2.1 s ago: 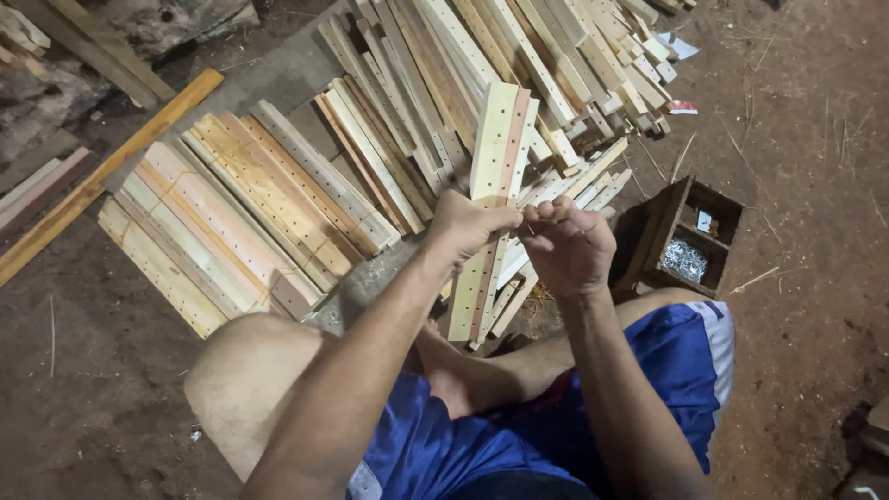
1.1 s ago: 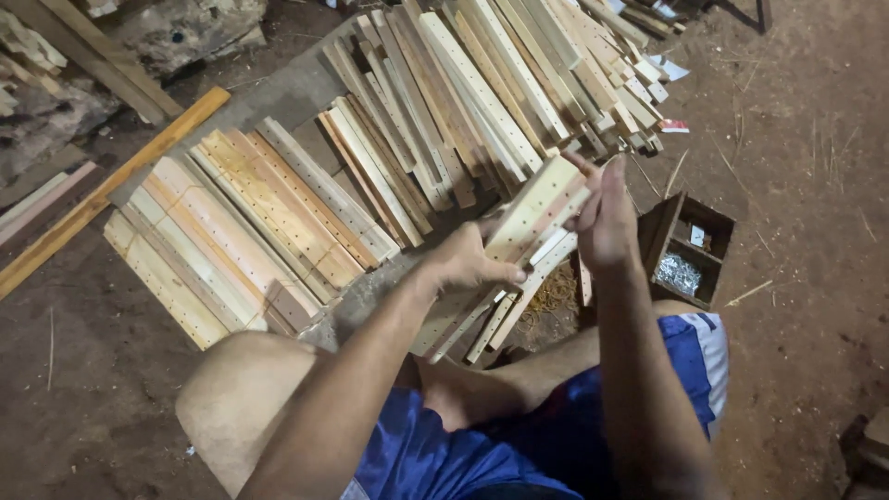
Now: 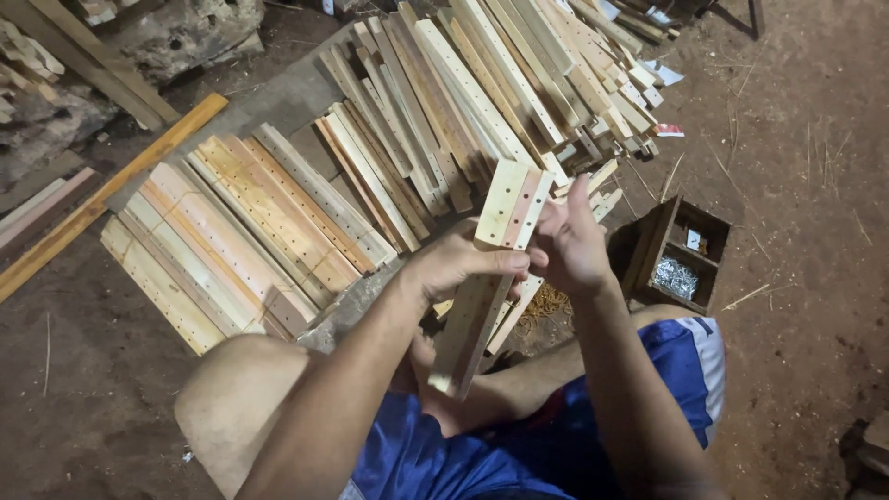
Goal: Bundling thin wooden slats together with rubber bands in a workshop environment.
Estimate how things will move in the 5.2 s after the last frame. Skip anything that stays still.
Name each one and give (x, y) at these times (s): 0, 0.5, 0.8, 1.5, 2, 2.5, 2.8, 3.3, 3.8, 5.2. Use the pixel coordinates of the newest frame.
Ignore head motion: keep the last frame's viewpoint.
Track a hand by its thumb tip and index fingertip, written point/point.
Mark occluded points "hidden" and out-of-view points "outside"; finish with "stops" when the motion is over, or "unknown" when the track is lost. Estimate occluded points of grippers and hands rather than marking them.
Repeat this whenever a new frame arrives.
bundle of yellow and pink drilled slats: (489, 275) (488, 273) (496, 269) (474, 257) (489, 248) (443, 203) (430, 197) (517, 275) (506, 259) (515, 272)
tan rubber band: hidden hidden hidden hidden hidden hidden hidden hidden (461, 328) (469, 346)
left hand: (538, 262)/(534, 247) (519, 290)/(516, 260) (527, 301)/(514, 264) (514, 250)/(509, 234) (520, 254)/(510, 236) (391, 132)/(426, 143) (372, 136)/(407, 140) (553, 268)/(530, 212) (528, 208)/(525, 205) (558, 233)/(532, 224)
right hand: (592, 179)/(500, 234) (573, 201)/(561, 193) (560, 191)/(544, 203) (583, 198)/(561, 204) (486, 242)/(497, 240) (590, 259)/(533, 242) (564, 240)/(519, 236) (559, 254)/(566, 240) (567, 250)/(575, 256) (553, 230)/(562, 240)

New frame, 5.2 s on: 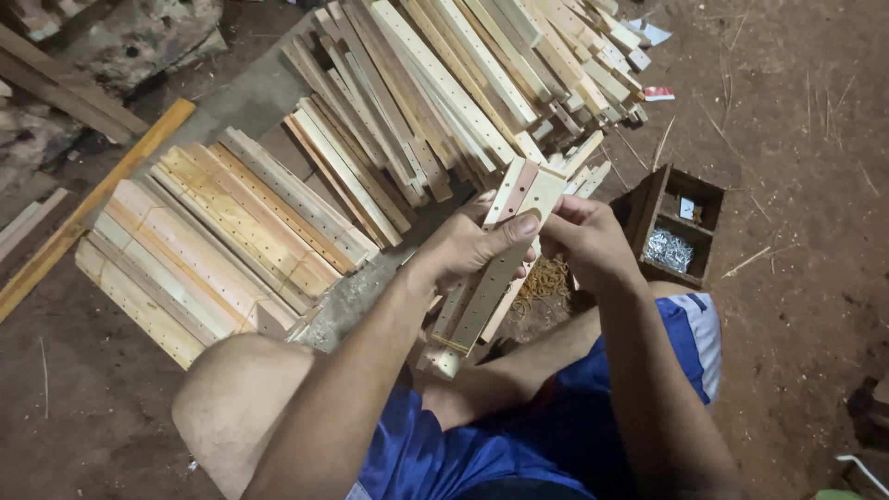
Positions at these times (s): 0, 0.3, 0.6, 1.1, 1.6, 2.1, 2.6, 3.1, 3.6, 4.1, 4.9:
bundle of yellow and pink drilled slats: (493, 264) (491, 263) (510, 258) (469, 266) (482, 252) (447, 258) (407, 243) (404, 247) (349, 203) (253, 204) (243, 205)
tan rubber band: (450, 343) (449, 349) (447, 349) (442, 348) (459, 332) (476, 316) (492, 301) (481, 313) hidden hidden hidden
tan rubber band: (549, 215) (542, 188) (543, 197) (544, 215) (497, 202) (448, 188) (360, 161) (371, 170) (338, 146) (244, 172) (225, 164)
left hand: (531, 222)/(510, 212) (526, 235)/(527, 239) (545, 274)/(531, 259) (516, 245)/(510, 215) (515, 265)/(493, 258) (479, 198)/(458, 184) (340, 120)/(318, 111) (360, 130)/(339, 121) (405, 196)/(387, 202) (261, 217)/(255, 205) (267, 211)/(263, 196)
right hand: (529, 218)/(538, 228) (593, 185)/(578, 200) (589, 234)/(578, 253) (588, 209)/(590, 225) (484, 208)/(509, 233) (500, 247)/(505, 209) (586, 268)/(502, 259) (546, 275)/(498, 271) (387, 295)/(419, 266) (317, 255)/(348, 238) (323, 234)/(337, 225)

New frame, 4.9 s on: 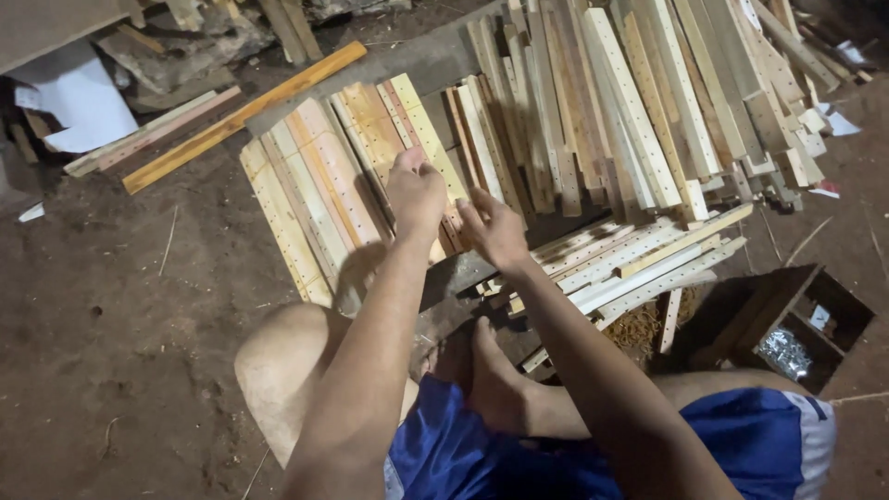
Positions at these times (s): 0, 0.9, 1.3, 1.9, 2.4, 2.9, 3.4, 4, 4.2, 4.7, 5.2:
bundle of pale drilled slats: hidden hidden hidden (621, 91) (493, 181) (486, 185) (492, 185) (497, 187) (512, 189) (502, 185) (518, 183)
left hand: (423, 166)/(420, 151) (472, 165)/(473, 149) (483, 166)/(482, 155) (513, 167)/(510, 159) (500, 165)/(498, 177) (488, 144)/(500, 179) (497, 146)/(504, 179) (503, 146)/(509, 180) (517, 147)/(526, 171) (504, 151)/(505, 168) (521, 147)/(527, 167)
right hand: (460, 205)/(469, 201) (553, 228)/(572, 218) (561, 213)/(566, 217) (642, 152)/(650, 159) (515, 237)/(519, 239) (544, 229)/(555, 220) (635, 216)/(616, 224) (666, 158)/(696, 143) (678, 151)/(693, 157) (558, 228)/(561, 230) (665, 116)/(674, 116)

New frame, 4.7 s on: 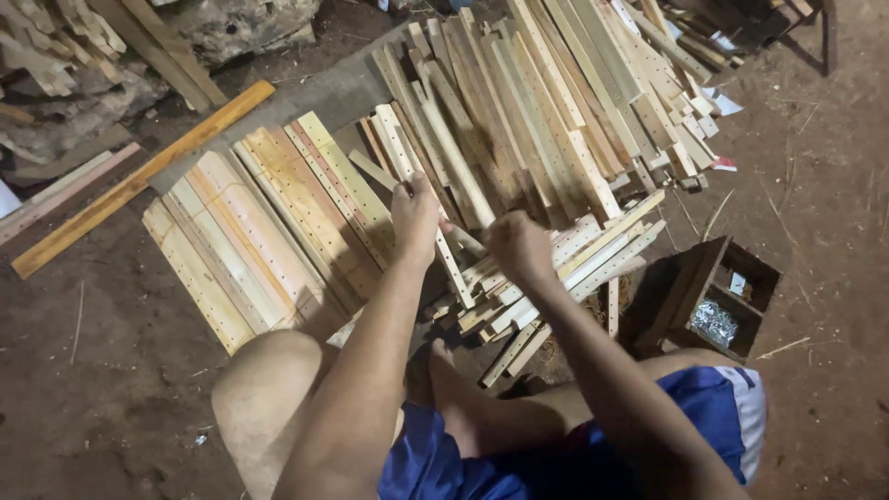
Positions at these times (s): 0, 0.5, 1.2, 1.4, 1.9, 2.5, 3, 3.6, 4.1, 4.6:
bundle of pale drilled slats: (424, 207) (436, 203) (431, 206) (431, 207) (441, 205) (439, 215) (418, 215) (396, 213) (402, 214) (390, 210)
left hand: (417, 175)/(424, 190) (432, 169)/(443, 186) (426, 175)/(434, 192) (427, 173)/(435, 190) (437, 171)/(444, 186) (441, 179)/(441, 200) (413, 179)/(417, 200) (389, 164)/(393, 190) (411, 178)/(398, 191) (398, 173)/(388, 189)
right hand: (485, 239)/(490, 240) (560, 120)/(567, 119) (489, 239)/(501, 237) (486, 243)/(496, 233) (590, 201)/(608, 215) (451, 307)/(447, 300) (437, 295)/(436, 304) (488, 226)/(483, 221) (442, 278)/(430, 281) (474, 251)/(481, 260)

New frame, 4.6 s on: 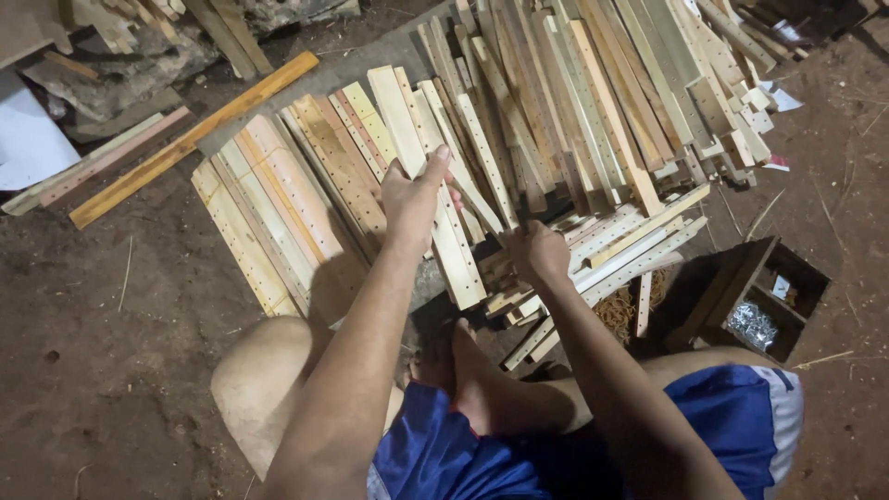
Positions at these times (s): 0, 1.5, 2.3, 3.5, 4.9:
bundle of pale drilled slats: (431, 187) (495, 208) (577, 240) (567, 275) (568, 265)
tan rubber band: hidden hidden hidden (624, 259) (680, 234)
left hand: (443, 150)/(430, 166) (512, 155)/(498, 166) (615, 215)/(594, 220) (608, 271)/(598, 268) (571, 258)/(604, 238)
right hand: (509, 237)/(515, 247) (488, 308)/(490, 298) (612, 303)/(619, 304) (663, 241)/(653, 249) (700, 174)/(690, 239)

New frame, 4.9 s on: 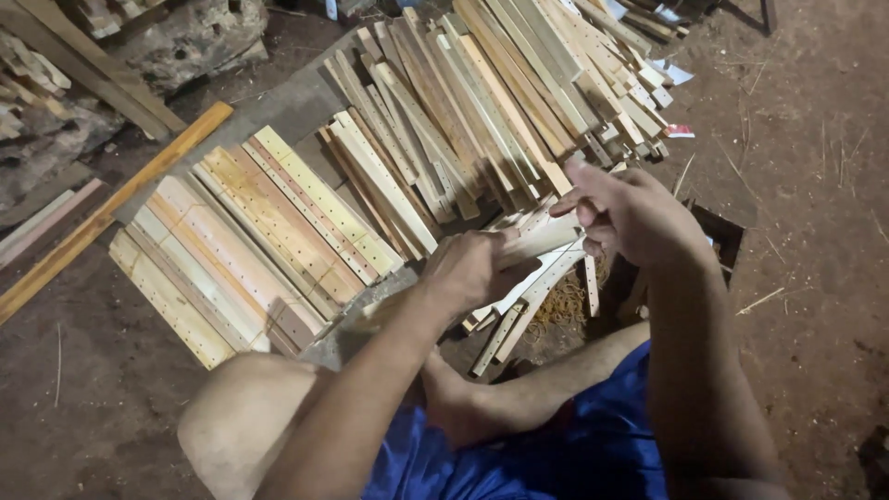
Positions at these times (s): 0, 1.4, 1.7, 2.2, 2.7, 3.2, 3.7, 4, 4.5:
bundle of pale drilled slats: (493, 264) (512, 282) (498, 280) (490, 250) (465, 243) (476, 253) (492, 282) (497, 275) (476, 262)
tan rubber band: (572, 217) hidden (448, 361) (474, 335) (475, 330) (453, 344) (452, 349) (452, 351) (450, 356)
tan rubber band: hidden hidden hidden hidden hidden (575, 227) (532, 182) (550, 212) (540, 221)
left hand: (493, 257)/(521, 233) (548, 281)/(537, 250) (522, 252)/(520, 245) (481, 209)/(485, 216) (452, 180)/(471, 205) (484, 197)/(462, 160) (516, 232)/(526, 260) (536, 256)/(532, 273) (501, 220)/(495, 211)
right hand: (575, 161)/(582, 219) (570, 278)/(557, 253) (598, 186)/(579, 206) (559, 289)/(568, 290) (566, 289)/(574, 292) (578, 214)/(576, 226) (562, 192)/(517, 215) (570, 207)/(547, 209) (593, 216)/(595, 248)

